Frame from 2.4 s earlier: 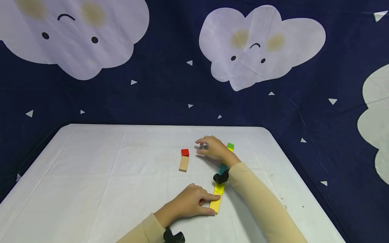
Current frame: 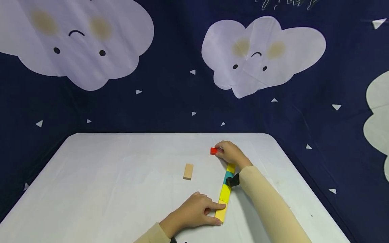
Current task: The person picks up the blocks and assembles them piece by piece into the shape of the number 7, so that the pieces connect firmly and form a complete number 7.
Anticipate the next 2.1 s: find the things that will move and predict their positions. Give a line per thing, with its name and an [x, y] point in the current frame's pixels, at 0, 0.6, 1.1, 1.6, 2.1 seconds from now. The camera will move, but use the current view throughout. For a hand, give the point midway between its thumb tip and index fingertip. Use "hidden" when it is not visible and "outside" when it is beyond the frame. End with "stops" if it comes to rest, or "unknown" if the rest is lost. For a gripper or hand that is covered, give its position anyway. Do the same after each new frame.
natural wood rectangular block: [188, 171] [189, 174] [190, 169] [199, 153] [201, 149]
right hand: [216, 151] [191, 170] [195, 167] [203, 153] [206, 150]

